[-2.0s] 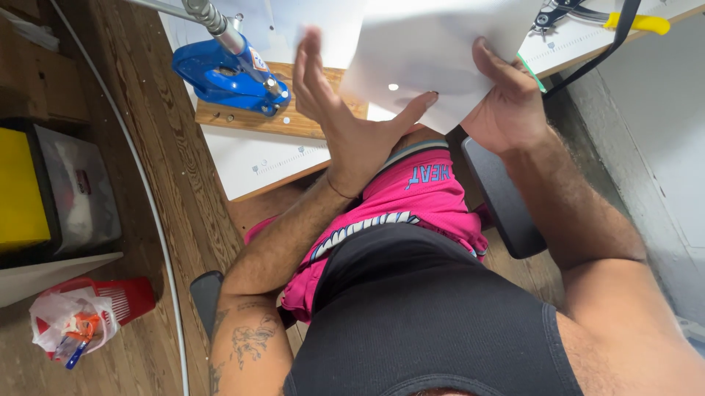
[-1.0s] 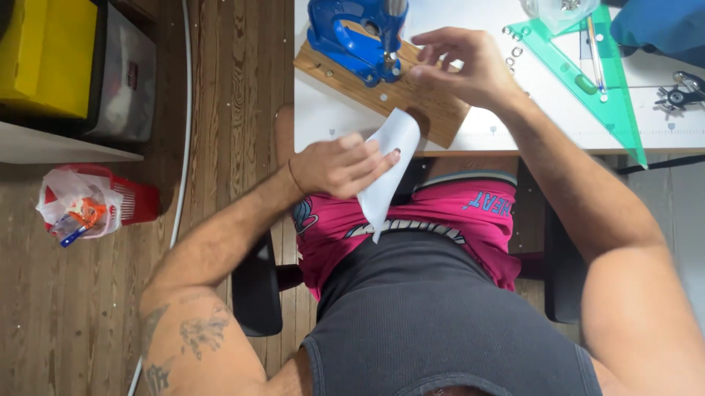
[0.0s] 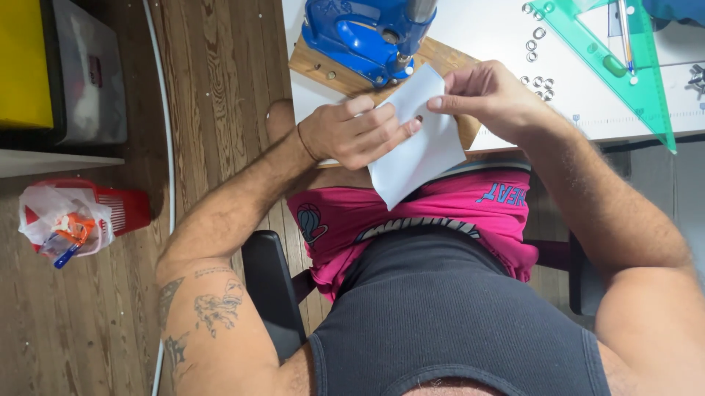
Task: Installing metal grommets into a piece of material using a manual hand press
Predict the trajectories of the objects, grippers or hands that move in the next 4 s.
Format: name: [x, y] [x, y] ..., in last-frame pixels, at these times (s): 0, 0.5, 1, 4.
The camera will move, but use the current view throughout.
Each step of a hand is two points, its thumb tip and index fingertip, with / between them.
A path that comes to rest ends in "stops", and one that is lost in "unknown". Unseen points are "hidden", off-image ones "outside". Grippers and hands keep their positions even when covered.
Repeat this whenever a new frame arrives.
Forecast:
white sheet of material: [419, 137] [423, 118] [414, 95] [412, 91]
left hand: [400, 130]/[416, 122] [401, 100]/[414, 97] [364, 82]/[383, 65] [408, 63]/[379, 67]
right hand: [432, 107]/[432, 108] [427, 95]/[424, 100] [408, 47]/[409, 51] unknown

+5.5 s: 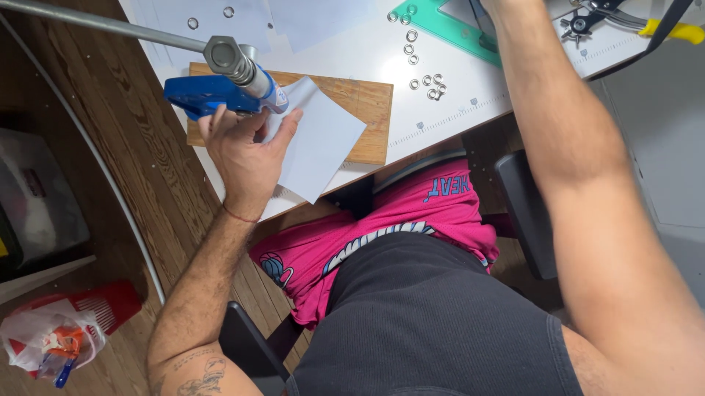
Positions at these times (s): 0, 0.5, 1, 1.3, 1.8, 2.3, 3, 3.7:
white sheet of material: [316, 136] [321, 135] [317, 136] [318, 135] [317, 136] [318, 140] [315, 145] [314, 152]
small silver grommet ring: hidden hidden hidden hidden hidden [429, 102] [382, 209] [306, 116]

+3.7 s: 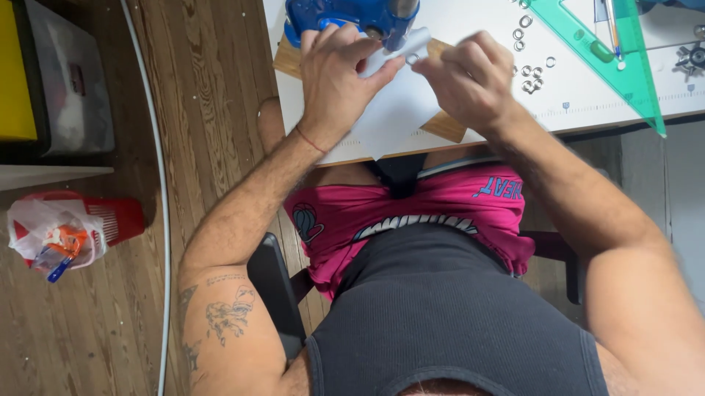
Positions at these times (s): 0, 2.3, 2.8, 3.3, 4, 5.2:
white sheet of material: [397, 105] [395, 92] [396, 78] [374, 78] [374, 78] [450, 184]
left hand: [404, 59]/[371, 68] [390, 53]/[382, 27] [392, 40]/[383, 35] outside outside/[307, 6] [449, 96]/[449, 96]

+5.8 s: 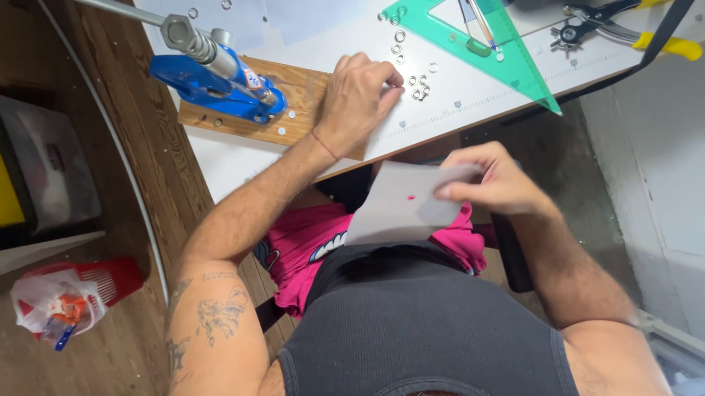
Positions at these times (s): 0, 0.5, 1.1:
white sheet of material: [408, 202] [402, 160] [356, 136]
small silver grommet ring: [401, 84] [389, 100] [374, 120]
left hand: [403, 90]/[397, 87] [378, 166]/[380, 150] [303, 121]/[329, 122]
right hand: [437, 193]/[440, 188] [409, 144]/[424, 147] [358, 114]/[366, 111]

